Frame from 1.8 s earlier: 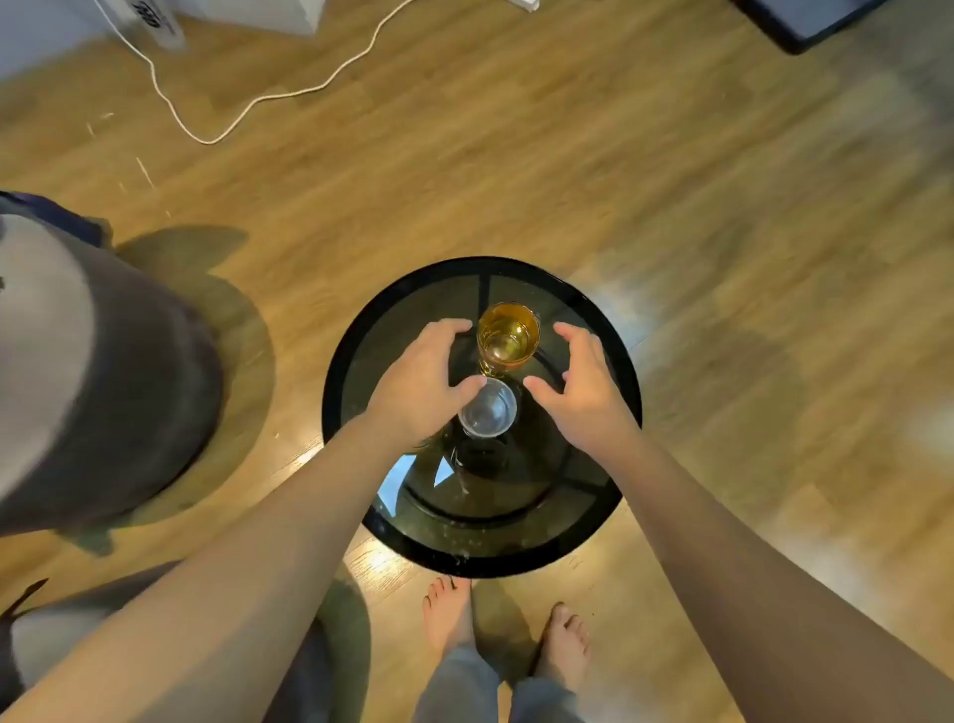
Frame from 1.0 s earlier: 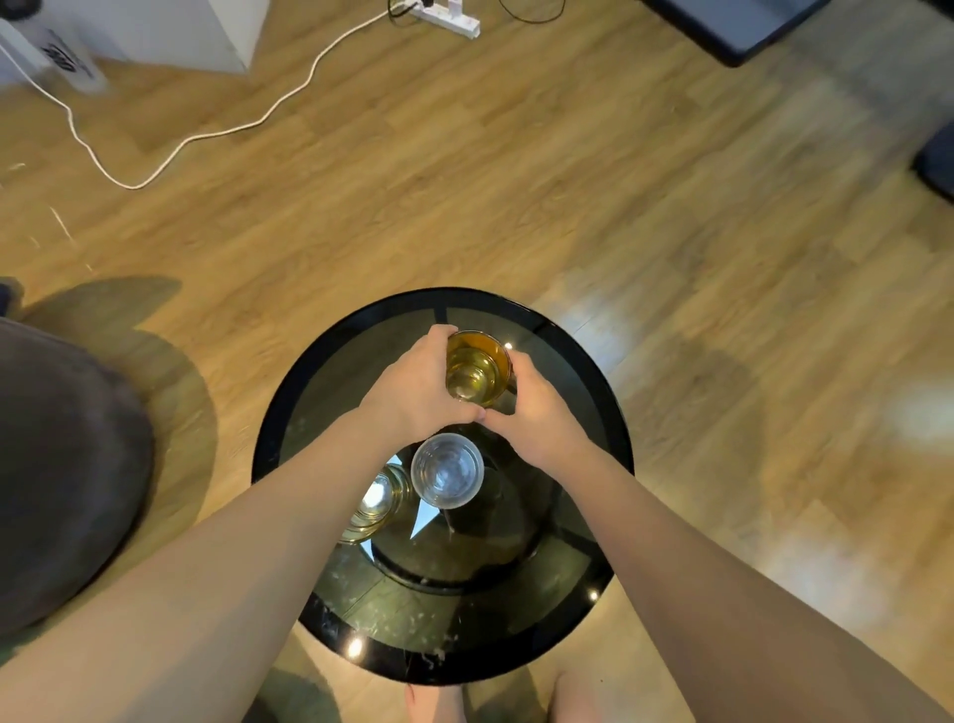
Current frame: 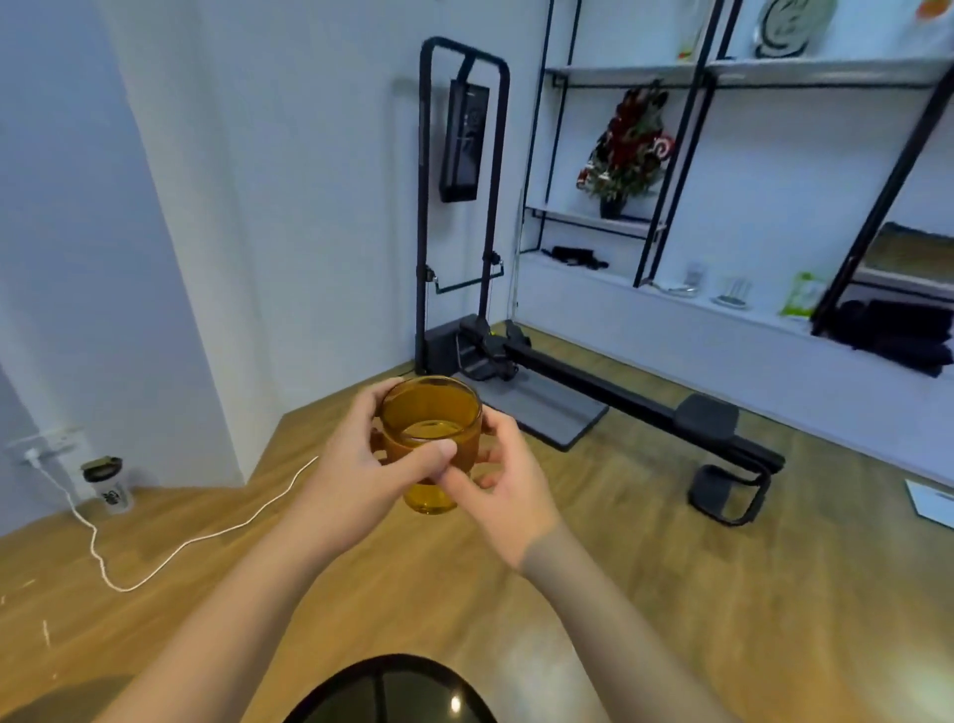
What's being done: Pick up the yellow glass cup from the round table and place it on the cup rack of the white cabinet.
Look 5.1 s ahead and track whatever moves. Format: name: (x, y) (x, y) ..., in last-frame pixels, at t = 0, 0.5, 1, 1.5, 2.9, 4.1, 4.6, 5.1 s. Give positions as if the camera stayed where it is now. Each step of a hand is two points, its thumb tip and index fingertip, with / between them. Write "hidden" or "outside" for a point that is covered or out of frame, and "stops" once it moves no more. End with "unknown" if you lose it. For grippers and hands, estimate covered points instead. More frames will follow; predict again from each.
amber glass cup with brown band: (431, 440) (521, 345) (556, 336) (832, 367) outside outside outside (928, 250)
left hand: (453, 444)/(415, 377) (543, 334)/(479, 243) (595, 376)/(509, 217) (851, 412)/(783, 266) outside outside outside/(949, 238) (938, 252)/(917, 239)
right hand: (425, 466)/(457, 405) (539, 331)/(549, 295) (590, 298)/(584, 292) (912, 343)/(850, 327) outside outside outside (929, 249)/(927, 248)

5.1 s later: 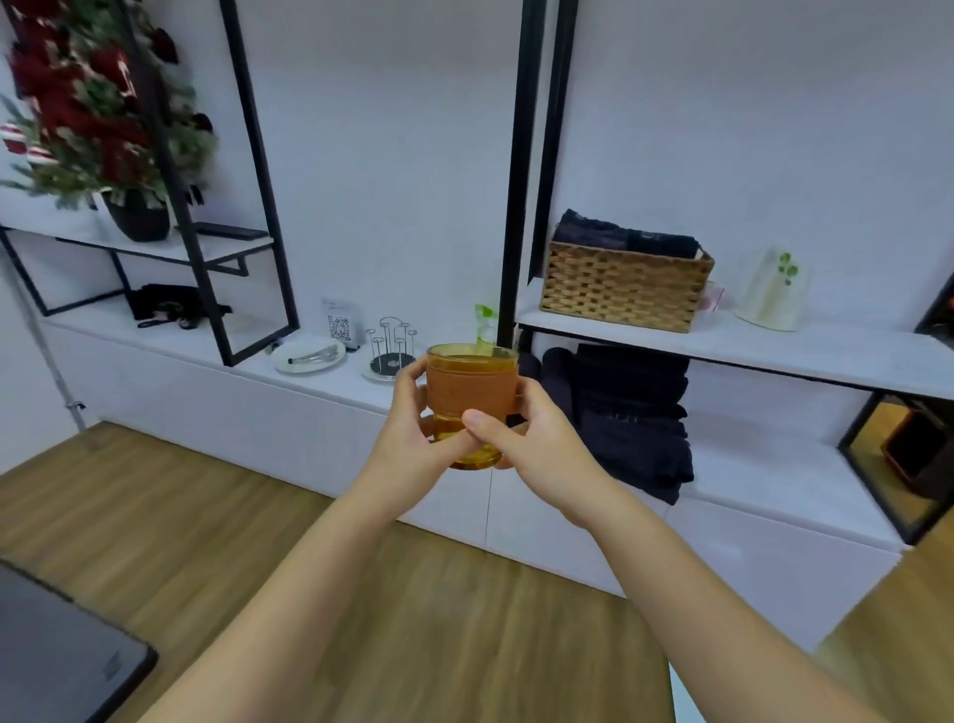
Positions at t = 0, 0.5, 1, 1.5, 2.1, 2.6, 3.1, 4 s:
amber glass cup with brown band: (471, 404) (426, 348) (365, 308) (362, 306) (373, 313) (374, 328) (379, 333) (381, 337)
left hand: (490, 425)/(443, 355) (450, 377)/(399, 315) (373, 327)/(351, 300) (364, 312)/(352, 302) (376, 318)/(366, 309) (379, 337)/(378, 326) (379, 342)/(382, 334) (382, 347)/(386, 335)
right hand: (466, 409)/(491, 374) (425, 345)/(432, 337) (365, 308)/(372, 318) (368, 299)/(371, 326) (377, 318)/(380, 323) (374, 324)/(374, 323) (376, 331)/(370, 329) (379, 334)/(375, 333)

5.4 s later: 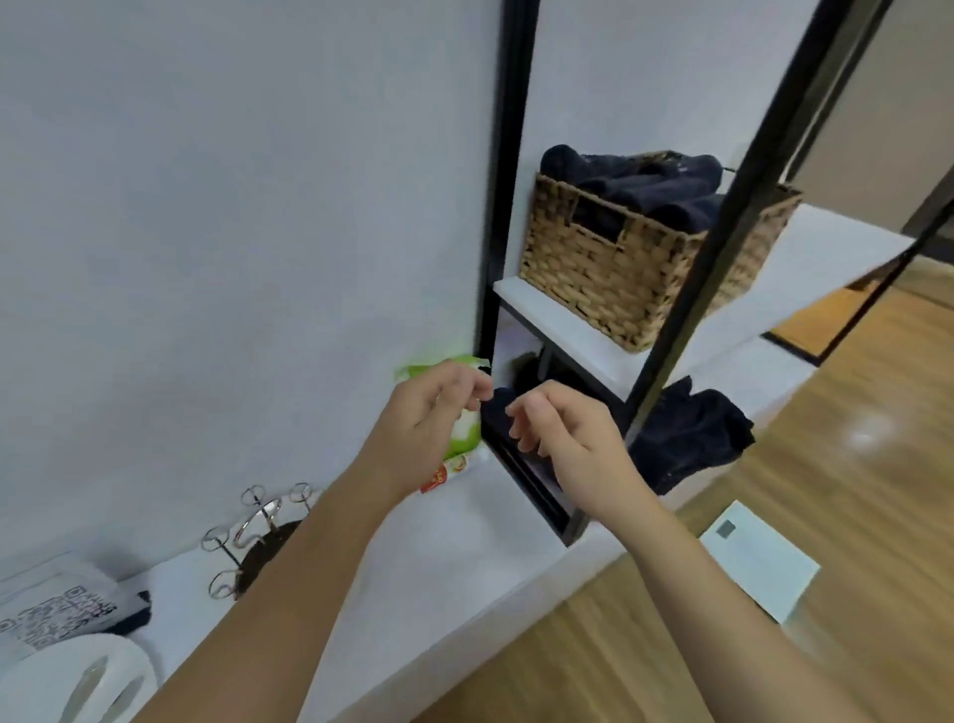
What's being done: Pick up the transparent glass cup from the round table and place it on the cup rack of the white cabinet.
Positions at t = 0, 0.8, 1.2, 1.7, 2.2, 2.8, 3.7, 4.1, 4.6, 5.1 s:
left hand: (463, 369)/(492, 388) outside outside unknown
right hand: (528, 391)/(509, 420) outside outside unknown

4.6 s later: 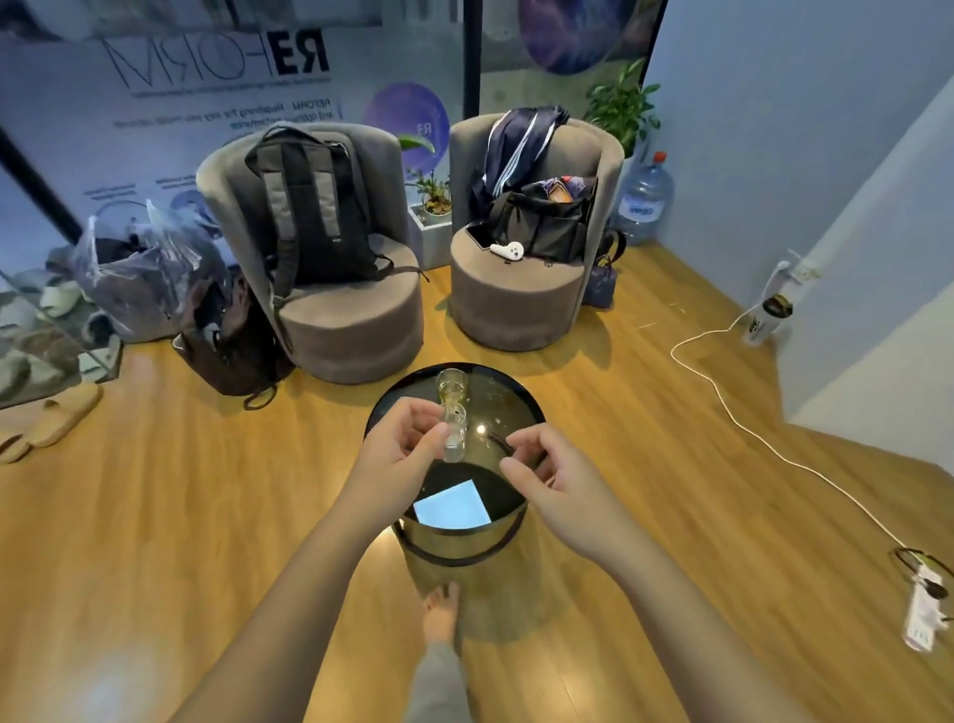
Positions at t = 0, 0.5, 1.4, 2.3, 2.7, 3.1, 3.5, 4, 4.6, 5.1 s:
clear glass cup with small print: (455, 425) (455, 425) (453, 433) (477, 351) (560, 269) (767, 165) (807, 178) (869, 271) hidden hidden
left hand: (448, 423)/(448, 410) (443, 371)/(439, 357) (447, 435)/(447, 402) (474, 337)/(469, 325) (539, 221)/(559, 223) (769, 61)/(777, 77) (817, 91)/(804, 118) (850, 175)/(861, 217) unknown
right hand: (506, 459)/(505, 443) (460, 378)/(470, 358) (451, 433)/(464, 407) (469, 335)/(487, 326) (564, 253)/(594, 218) (783, 124)/(831, 110) (821, 136)/(912, 118) (804, 264)/(953, 247) unknown

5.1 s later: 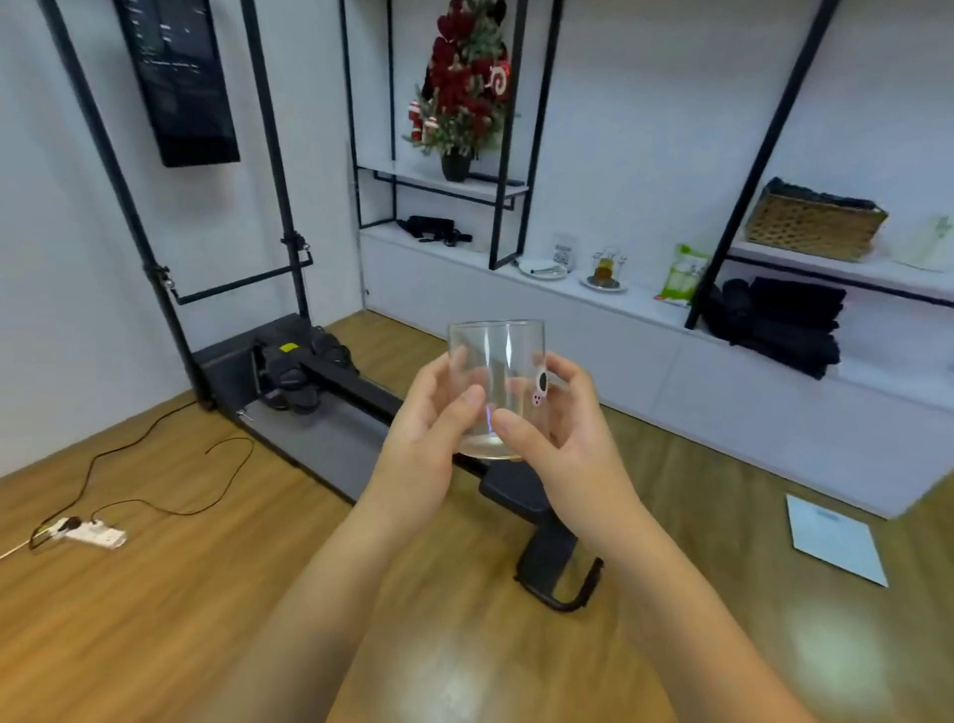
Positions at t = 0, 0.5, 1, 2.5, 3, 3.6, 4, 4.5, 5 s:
clear glass cup with small print: (496, 388) (716, 352) (737, 285) (701, 225) (661, 227) (641, 238) (636, 248) (635, 252) (631, 259)
left hand: (480, 391)/(481, 351) (725, 364)/(714, 316) (759, 293)/(728, 246) (723, 223)/(699, 209) (674, 224)/(664, 212) (643, 231)/(651, 216) (634, 235)/(630, 233) (633, 235)/(630, 237) (630, 242)/(627, 245)
right hand: (493, 410)/(531, 351) (732, 350)/(754, 326) (748, 270)/(766, 263) (709, 220)/(722, 210) (671, 219)/(676, 217) (646, 228)/(647, 233) (640, 230)/(640, 238) (640, 236)/(638, 245) (636, 243)/(633, 255)

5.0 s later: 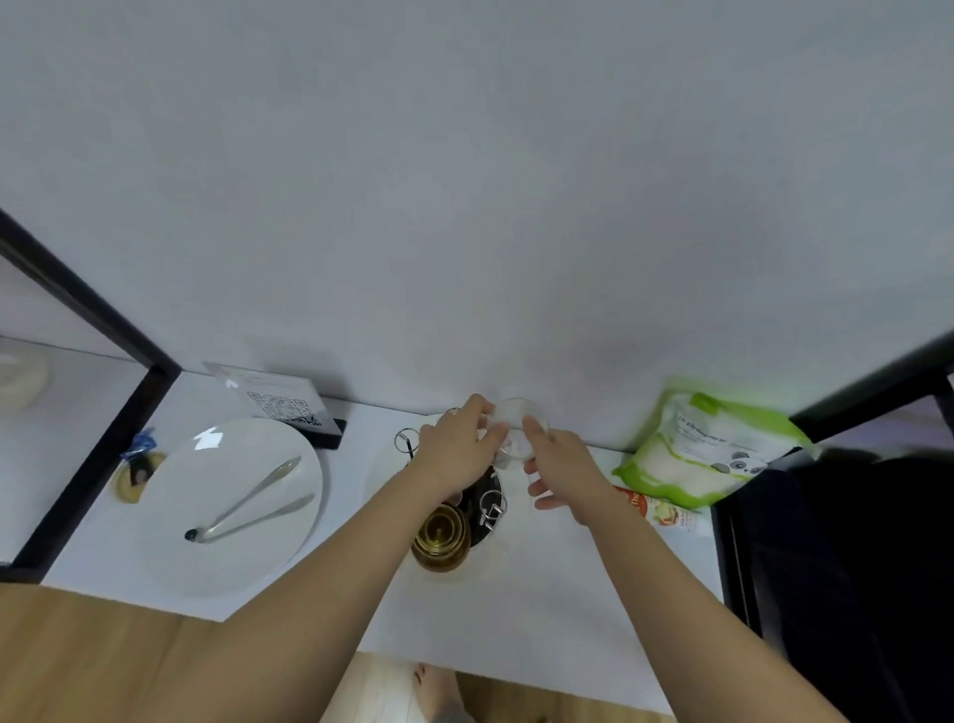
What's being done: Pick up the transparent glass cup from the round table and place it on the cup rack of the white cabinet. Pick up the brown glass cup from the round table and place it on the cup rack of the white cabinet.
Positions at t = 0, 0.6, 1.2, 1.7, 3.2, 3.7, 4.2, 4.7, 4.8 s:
clear glass cup with small print: (516, 429) (501, 462) (505, 459) (505, 459) (505, 459) hidden hidden hidden hidden
left hand: (504, 418)/(494, 414) (486, 442)/(477, 452) (488, 443)/(478, 448) (497, 416)/(496, 401) outside unknown
right hand: (530, 416)/(525, 446) (519, 442)/(516, 473) (525, 444)/(519, 473) (526, 421)/(533, 431) outside unknown

